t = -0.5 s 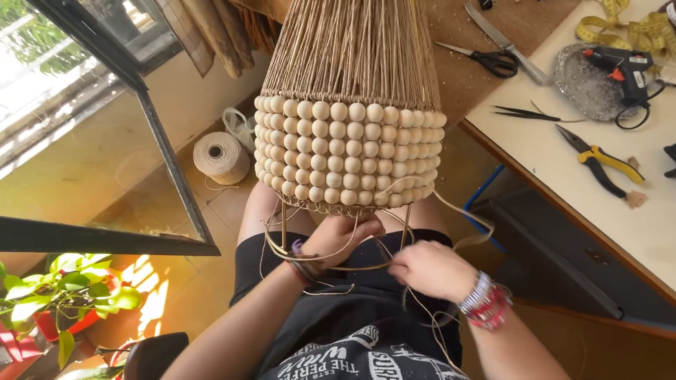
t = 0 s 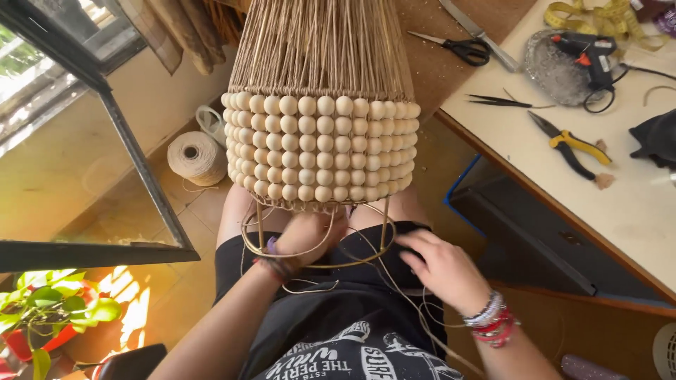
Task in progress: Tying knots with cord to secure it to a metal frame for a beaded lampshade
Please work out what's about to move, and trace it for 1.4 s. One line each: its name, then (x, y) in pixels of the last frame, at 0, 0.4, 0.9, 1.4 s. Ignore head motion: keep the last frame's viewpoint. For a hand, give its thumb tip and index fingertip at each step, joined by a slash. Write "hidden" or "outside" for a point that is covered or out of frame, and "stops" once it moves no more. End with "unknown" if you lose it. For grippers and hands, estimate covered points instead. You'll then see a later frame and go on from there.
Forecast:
thin beige cord: (387, 272) (359, 236) (351, 233) (355, 245)
left hand: (345, 218)/(340, 226) (354, 263)/(336, 216) (358, 255)/(354, 223) (357, 233)/(347, 233)
right hand: (405, 256)/(397, 239) (348, 248)/(346, 262) (353, 244)/(345, 258) (356, 252)/(360, 265)

